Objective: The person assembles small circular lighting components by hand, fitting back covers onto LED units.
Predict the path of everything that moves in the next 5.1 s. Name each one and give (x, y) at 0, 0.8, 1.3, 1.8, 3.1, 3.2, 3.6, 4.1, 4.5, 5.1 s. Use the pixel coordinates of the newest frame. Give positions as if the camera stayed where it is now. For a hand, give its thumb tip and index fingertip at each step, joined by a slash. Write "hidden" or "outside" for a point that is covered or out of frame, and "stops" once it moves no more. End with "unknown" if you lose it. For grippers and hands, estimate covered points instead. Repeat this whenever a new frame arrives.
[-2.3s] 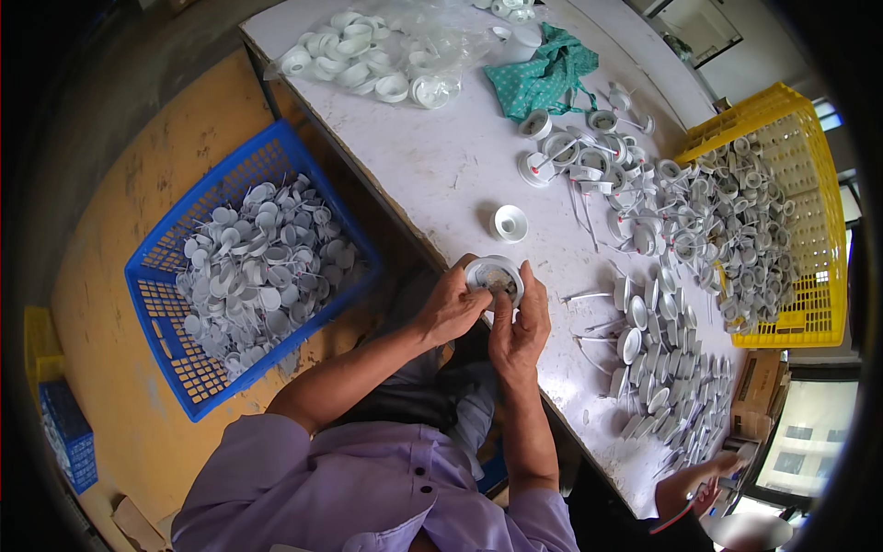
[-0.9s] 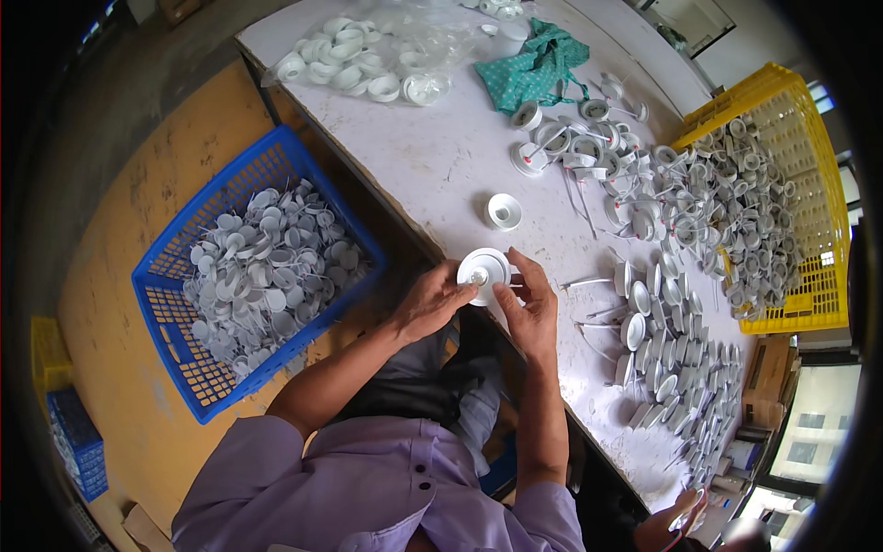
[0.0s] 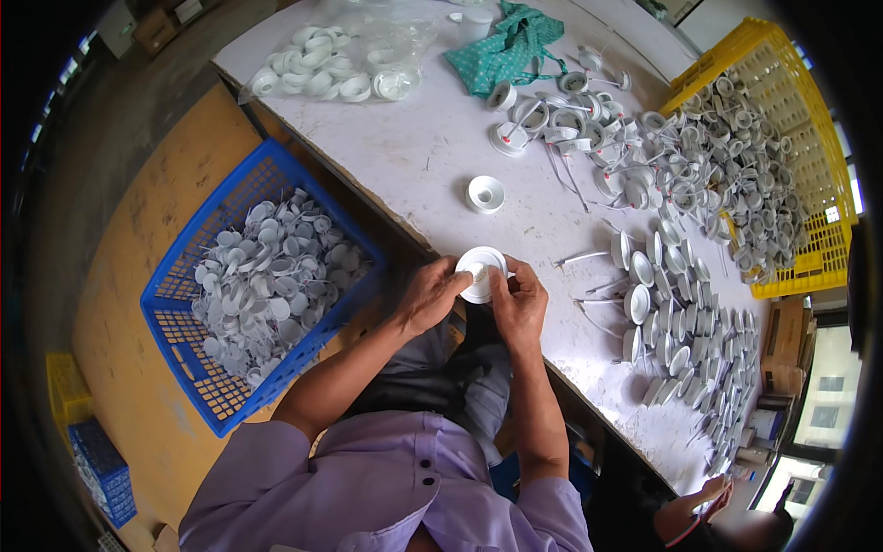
white LED housing with wire: (481, 273) (626, 400) (636, 388) (648, 379) (671, 375) (671, 375) (671, 375) (671, 375) hidden hidden
white reflector cup: (481, 273) (631, 400) (643, 388) (656, 378) hidden hidden hidden hidden hidden hidden
white LED housing with wire: hidden hidden hidden hidden (656, 218) (640, 196) (638, 227) (562, 276) (496, 254) (445, 266)
left hand: (468, 276)/(472, 276) (575, 346)/(590, 306) (594, 325)/(634, 267) (613, 331)/(649, 287) (610, 335)/(629, 309) (587, 331)/(603, 308) (561, 300)/(565, 268) (554, 309)/(565, 283) (490, 276)/(502, 253) (442, 281)/(460, 268)
right hand: (493, 277)/(499, 263) (608, 398)/(639, 401) (619, 379)/(658, 380) (633, 374)/(667, 367) (654, 258)/(669, 246) (638, 218)/(655, 207) (624, 248)/(631, 241) (549, 321)/(567, 305) (553, 243)/(553, 232) (483, 215)/(507, 182)

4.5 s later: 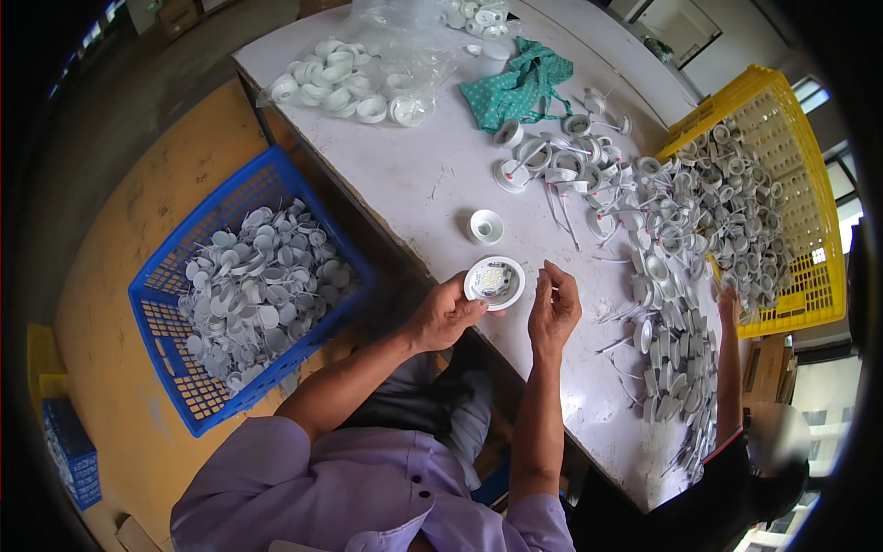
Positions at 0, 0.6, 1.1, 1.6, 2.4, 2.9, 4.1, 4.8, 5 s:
white LED housing with wire: (494, 283) (444, 291) (453, 274) (475, 298) (484, 314) (511, 326) (637, 366) stops
white reflector cup: (486, 226) (490, 226) (508, 233) (476, 297) (485, 315) (513, 327) (639, 366) stops
white LED housing with wire: hidden hidden hidden hidden hidden (619, 228) (609, 220) (584, 301) (580, 324)
left hand: (486, 304)/(499, 283) (438, 304)/(456, 294) (449, 294)/(459, 280) (471, 314)/(473, 304) (473, 317)/(477, 311) (492, 335)/(495, 330) (506, 363)/(513, 353) (545, 298)/(573, 319) (542, 330)/(560, 342)
right hand: (546, 277)/(547, 267) (482, 245)/(507, 216) (498, 256)/(522, 223) (464, 330)/(493, 273) (497, 314)/(500, 302) (489, 354)/(533, 307) (616, 215)/(619, 218) (565, 354)/(554, 340) (554, 366)/(547, 353)

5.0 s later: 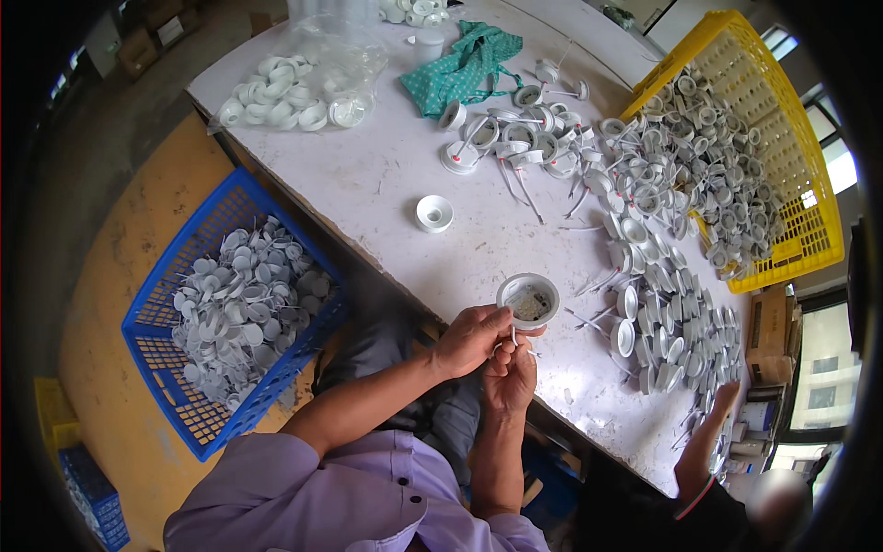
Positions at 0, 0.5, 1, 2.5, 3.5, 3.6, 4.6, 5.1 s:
white LED housing with wire: (527, 299) (507, 296) (457, 297) (420, 297) (463, 313) (469, 315) (591, 251) (591, 251)
white reflector cup: (433, 213) (433, 213) (433, 213) (431, 299) (463, 312) (469, 315) (593, 250) (593, 250)
white LED housing with wire: hidden hidden hidden hidden hidden (594, 179) (594, 179) (617, 179)
left hand: (502, 311)/(528, 322) (496, 316)/(508, 305) (449, 308)/(464, 315) (408, 299)/(429, 303) (455, 319)/(455, 316) (462, 319)/(462, 317) (488, 323)/(494, 320) (477, 319)/(483, 316)
right hand: (528, 348)/(517, 335) (468, 368)/(487, 333) (518, 305)/(519, 292) (430, 331)/(435, 274) (465, 333)/(491, 289) (456, 349)/(477, 290) (601, 227)/(617, 213) (613, 196)/(625, 191)

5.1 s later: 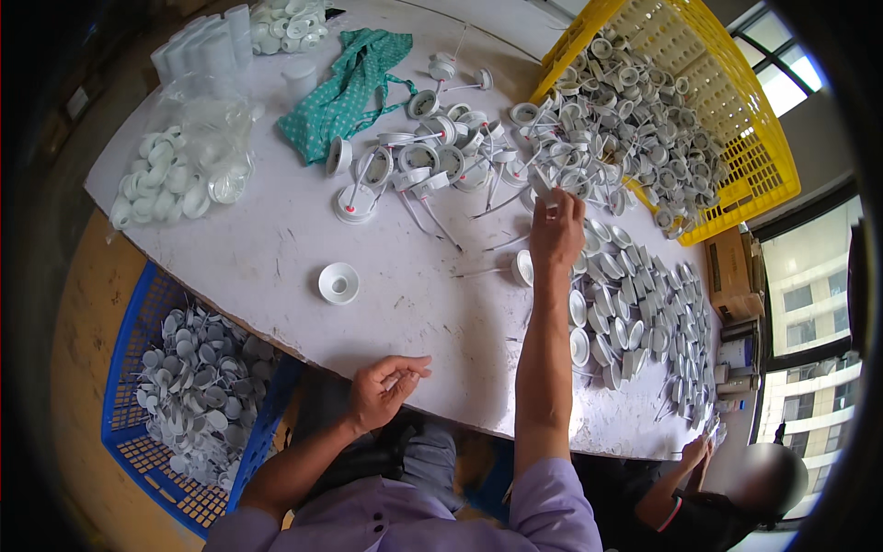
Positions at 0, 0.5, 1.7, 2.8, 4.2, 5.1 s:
white LED housing with wire: (542, 184) (446, 394) (369, 378) (339, 357) (464, 376) (587, 387)
white reflector cup: (338, 283) (338, 283) (338, 283) (362, 322) (464, 378) (589, 387)
white LED unit with reflector: hidden (563, 280) (563, 280) (563, 280) (563, 280) (582, 262)
left hand: (417, 379)/(423, 373) (418, 397)/(445, 400) (367, 380)/(366, 385) (334, 365)/(346, 356) (455, 382)/(450, 380) (573, 253)/(544, 268)
right hand: (541, 202)/(554, 193) (467, 398)/(475, 386) (372, 406)/(385, 352) (367, 345)/(379, 287) (449, 403)/(475, 357) (587, 423)/(613, 410)

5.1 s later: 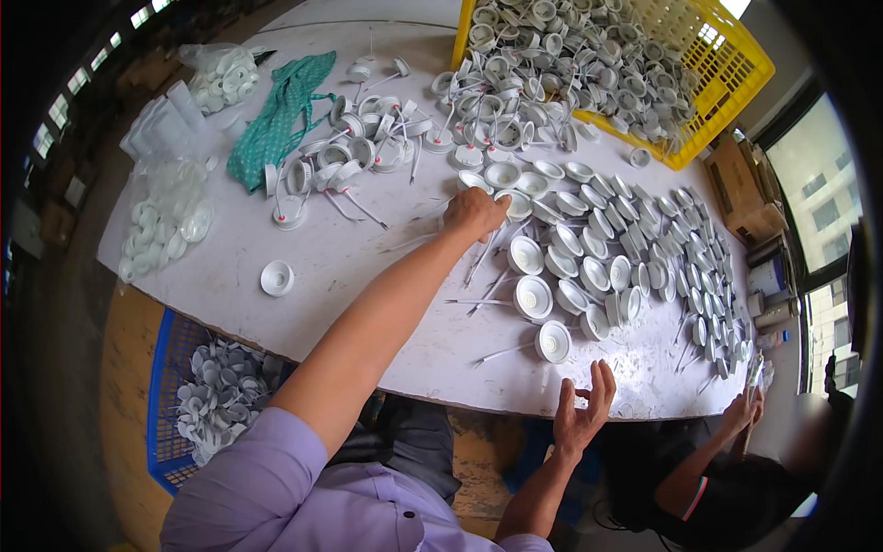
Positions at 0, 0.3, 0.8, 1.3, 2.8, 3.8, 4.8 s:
white LED unit with reflector: (512, 204) (512, 204) (500, 280) (485, 275) (495, 240) stops
white LED housing with wire: (346, 174) (346, 174) (346, 174) (346, 174) (362, 172) (324, 329) (293, 345)
left hand: (509, 200)/(485, 224) (494, 210)/(482, 224) (484, 273)/(479, 287) (476, 298)/(467, 281) (374, 343)/(373, 338) (340, 340)/(351, 332) (310, 345)/(319, 341)
right hand: (568, 384)/(596, 363) (564, 393)/(590, 374) (487, 331)/(542, 268) (473, 307)/(507, 255) (350, 188)/(380, 156) (352, 351)/(326, 298) (317, 369)/(286, 319)

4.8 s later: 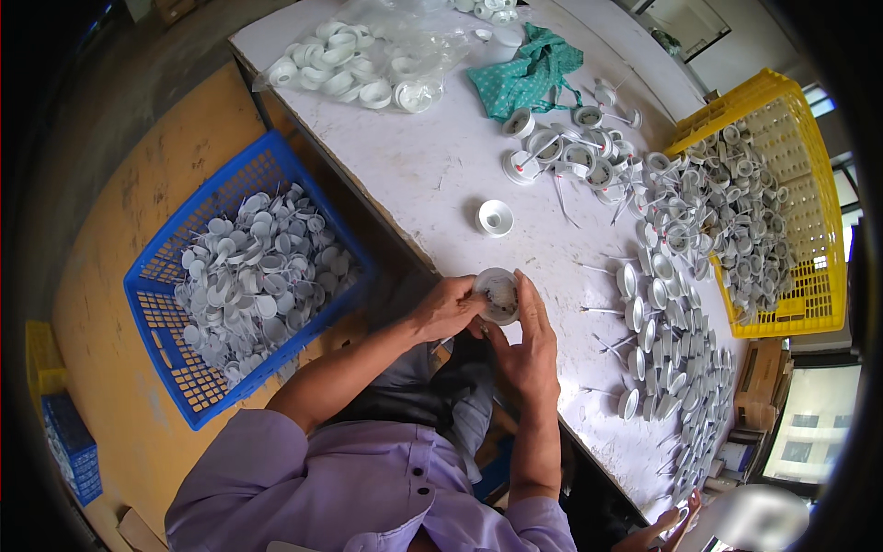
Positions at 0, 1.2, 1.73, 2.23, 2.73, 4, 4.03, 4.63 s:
white LED housing with wire: (497, 295) (482, 292) (497, 311) (531, 318) (601, 340) (628, 343) stops
white reflector cup: (495, 218) (488, 293) (496, 311) (529, 317) (601, 340) (629, 343) stops
white LED housing with wire: (563, 168) (563, 168) (563, 168) (563, 168) (563, 168) (581, 187) (586, 192) (566, 340)
left hand: (485, 298)/(490, 298) (474, 301)/(476, 296) (483, 311)/(480, 309) (514, 316)/(506, 310) (565, 337)/(556, 322) (510, 312)/(514, 294) (516, 305)/(519, 281) (545, 361)/(553, 326)
right hand: (490, 326)/(524, 274) (474, 323)/(496, 270) (507, 308)/(508, 291) (508, 341)/(550, 297) (578, 352)/(613, 325) (585, 205)/(592, 191) (588, 215)/(595, 200) (547, 357)/(599, 317)

